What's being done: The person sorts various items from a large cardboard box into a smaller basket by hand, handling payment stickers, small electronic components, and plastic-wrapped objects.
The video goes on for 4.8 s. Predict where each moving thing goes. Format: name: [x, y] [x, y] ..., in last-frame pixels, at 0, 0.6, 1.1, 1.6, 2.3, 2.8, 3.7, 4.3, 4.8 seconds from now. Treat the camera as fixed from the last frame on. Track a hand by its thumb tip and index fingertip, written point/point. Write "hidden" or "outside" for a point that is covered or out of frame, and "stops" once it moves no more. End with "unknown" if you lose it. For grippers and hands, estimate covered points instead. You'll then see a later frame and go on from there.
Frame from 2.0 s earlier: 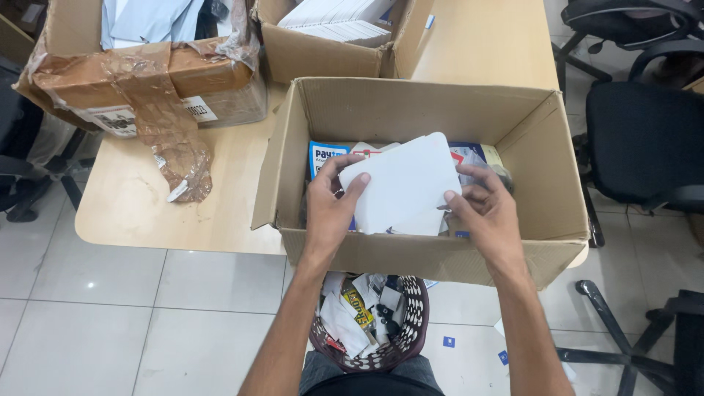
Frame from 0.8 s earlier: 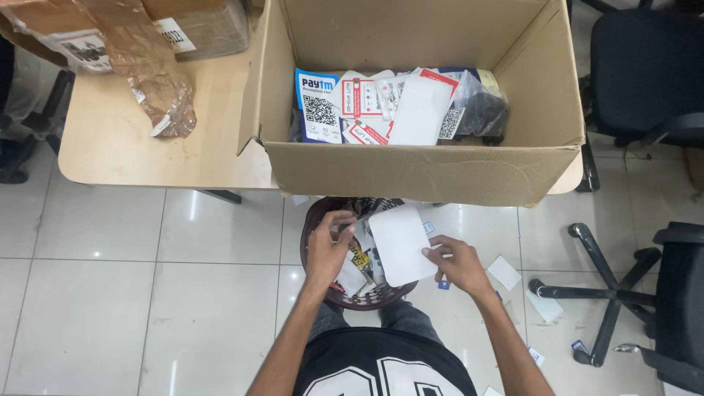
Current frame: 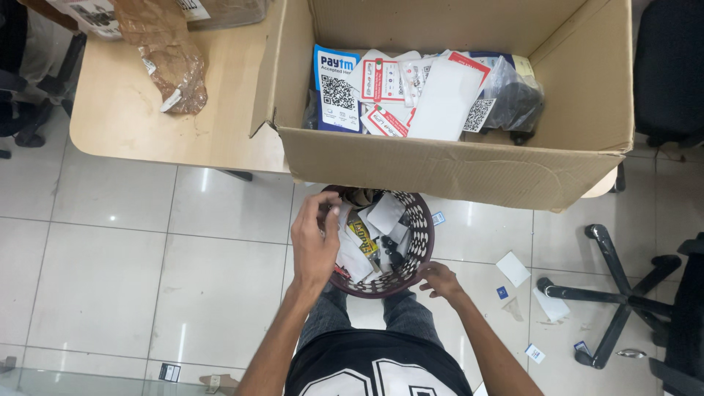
small plastic bag of black parts: [310, 112] [312, 110] [314, 108] [325, 117] [340, 123] [363, 59] [382, 100] stops
red Airtel BHIM UPI QR sticker: hidden hidden [330, 93] [330, 93] [330, 93] [330, 93] [334, 97] [357, 105] [367, 73]
bunch of payment stickers: [414, 97] [414, 97] [394, 84] [409, 82] [380, 17] stops
left hand: [335, 209]/[333, 195] [327, 91]/[316, 77] [335, 146]/[334, 135] [325, 139]/[324, 123] [331, 140]/[335, 129] [319, 149]/[317, 139] [317, 131]/[308, 113] [319, 140]/[307, 105] [320, 124]/[314, 99]
right hand: [422, 273]/[420, 269] [400, 173]/[393, 163] [356, 142]/[328, 102] [371, 142]/[381, 125] [347, 152]/[339, 115] [379, 76]/[391, 65] [353, 144]/[342, 141] [359, 129]/[337, 121] [378, 86]/[376, 71]

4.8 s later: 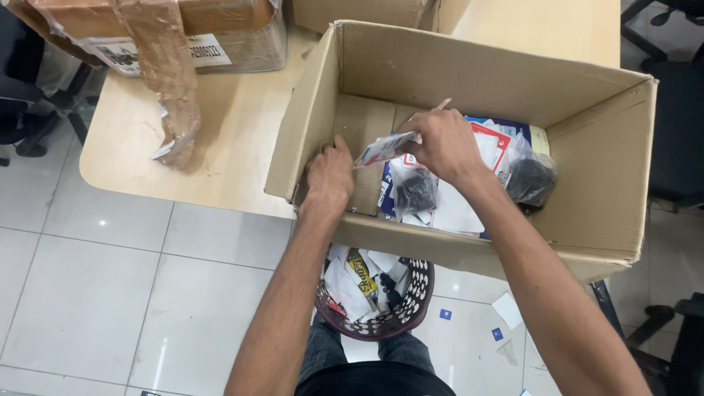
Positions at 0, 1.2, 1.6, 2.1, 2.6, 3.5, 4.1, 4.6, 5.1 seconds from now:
red Airtel BHIM UPI QR sticker: [396, 143] [395, 143] [418, 118] [417, 117] [433, 89] [374, 167] stops
small square QR code sticker: hidden [396, 150] [414, 127] [401, 123] [365, 93] [399, 130] [448, 148] [445, 208] [436, 265]
small white Paytm UPI card: hidden [387, 112] [374, 159] [374, 159] [374, 159] hidden hidden hidden hidden
left hand: [339, 175]/[335, 150] [370, 119]/[355, 111] [350, 116]/[345, 107] [389, 152]/[385, 109] [349, 111]/[344, 106] [386, 121]/[374, 125] [423, 133]/[414, 127] [421, 208]/[418, 189] [415, 269]/[412, 253]
right hand: [403, 150]/[402, 136] [403, 141]/[407, 126] [424, 117]/[438, 114] [414, 112]/[421, 107] [450, 109]/[440, 97] [411, 116]/[401, 122] [473, 157]/[462, 144] [473, 225]/[480, 186] [462, 274]/[464, 250]

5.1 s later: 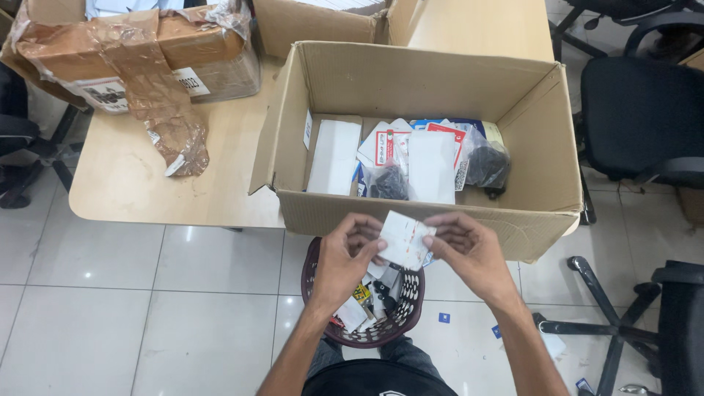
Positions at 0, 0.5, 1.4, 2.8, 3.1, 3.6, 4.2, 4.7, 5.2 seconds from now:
small plastic bag of black parts: [388, 183] [388, 183] [388, 183] [388, 183] [384, 186] [385, 191] [385, 168] [387, 145] [389, 121]
small square QR code sticker: [405, 241] [394, 277] [391, 291] hidden hidden hidden hidden hidden hidden
left hand: [384, 243]/[381, 230] [372, 281]/[367, 270] [360, 281]/[355, 271] [355, 170]/[356, 160] [358, 174]/[359, 167] [357, 175]/[359, 165] [366, 184]/[364, 146] [363, 156]/[366, 134] [376, 140]/[365, 113]
right hand: [427, 243]/[427, 224] [414, 278]/[414, 271] [411, 297]/[412, 293] [435, 170]/[438, 160] [405, 196]/[388, 159] [401, 207]/[396, 167] [389, 169]/[393, 154] [397, 152]/[391, 133] [393, 148]/[399, 117]

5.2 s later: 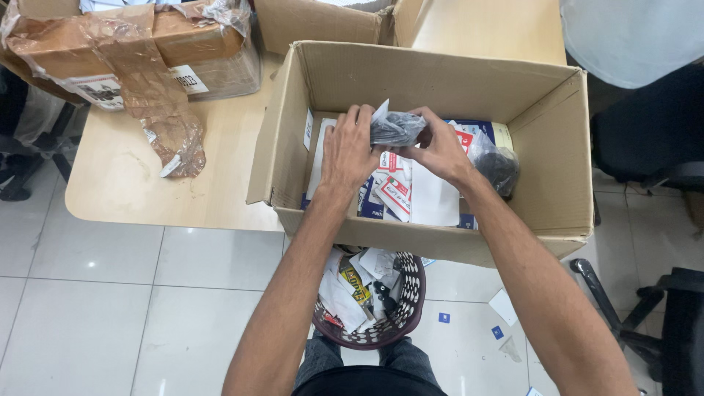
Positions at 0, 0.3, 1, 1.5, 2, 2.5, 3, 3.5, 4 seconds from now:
small plastic bag of black parts: [396, 128] [392, 123] [407, 135] [376, 125] [328, 114] [323, 107] stops
larger plastic bag of black parts: [495, 167] [495, 167] [495, 167] [485, 171] [476, 168] [446, 122] [420, 132] [413, 140] [405, 132]
left hand: [381, 146]/[371, 117] [364, 140]/[359, 119] [380, 151]/[391, 125] [355, 147]/[354, 127] [340, 136]/[335, 113] [418, 148]/[400, 113] [396, 156]/[392, 124] [377, 154]/[387, 126] [388, 148]/[386, 119]
right hand: [398, 154]/[405, 121] [392, 151]/[410, 106] [397, 153]/[406, 120] [468, 160]/[484, 126] [473, 180]/[487, 156] [450, 119]/[446, 120] [412, 155]/[460, 81] [423, 143]/[438, 101] [419, 142]/[431, 115]

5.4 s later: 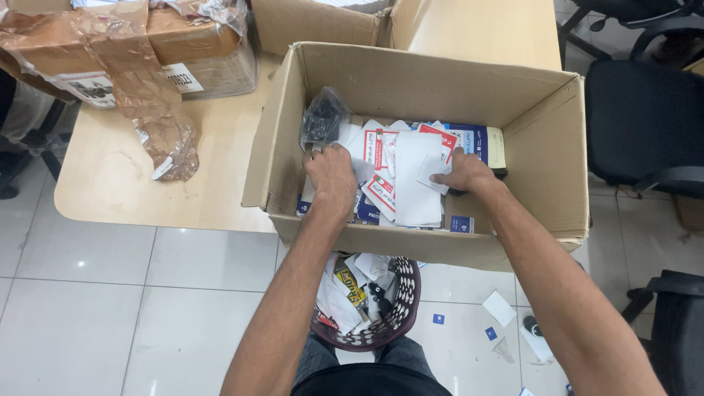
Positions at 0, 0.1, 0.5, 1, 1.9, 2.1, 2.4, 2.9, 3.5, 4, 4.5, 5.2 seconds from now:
larger plastic bag of black parts: [354, 171] [362, 182] [368, 191] [365, 197] stops
bunch of payment stickers: [409, 172] [410, 169] [402, 168] [408, 146] [435, 152] [437, 149] [433, 141] [413, 123] [407, 121] [402, 138] [404, 144] [403, 134]
white QR code sticker: hidden hidden hidden hidden [369, 109] [348, 104] [343, 112] [334, 131] stops
left hand: [341, 170]/[334, 157] [342, 173]/[333, 156] [343, 169]/[339, 159] [344, 159]/[343, 143] [350, 115]/[345, 116] [329, 121]/[326, 105] [350, 125]/[341, 92] [415, 184]/[379, 103] [385, 171]/[383, 108] [371, 165]/[370, 115] [370, 164]/[369, 125] [392, 155]/[384, 126]
right hand: [434, 182]/[461, 159] [428, 181]/[462, 164] [413, 175]/[452, 148] [431, 142]/[447, 127] [456, 139]/[470, 110] [461, 136]/[477, 108] [455, 132]/[466, 103] [435, 112]/[430, 94] [393, 152]/[398, 117] [400, 152]/[410, 125] [411, 135]/[415, 126] [410, 130]/[415, 123]

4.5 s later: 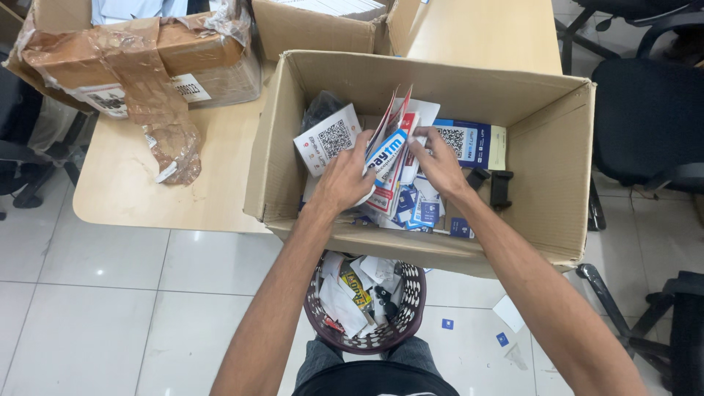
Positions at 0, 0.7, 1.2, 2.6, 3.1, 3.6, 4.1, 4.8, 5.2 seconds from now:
bunch of payment stickers: [394, 152] [396, 143] [390, 145] [389, 154] [396, 156] [378, 156] [362, 151] [379, 156] [371, 157]
left hand: [370, 170]/[368, 132] [390, 161]/[382, 133] [384, 167]/[372, 128] [355, 155]/[352, 129] [370, 171]/[367, 144] [354, 147]/[339, 110] [403, 182]/[390, 112] [340, 158]/[332, 142] [335, 156]/[329, 139]
right hand: [410, 140]/[415, 131] [409, 136]/[415, 128] [406, 159]/[400, 137] [412, 151]/[425, 129] [395, 154]/[416, 128] [405, 163]/[400, 149] [422, 143]/[419, 121] [427, 182]/[443, 172] [415, 168]/[427, 150]

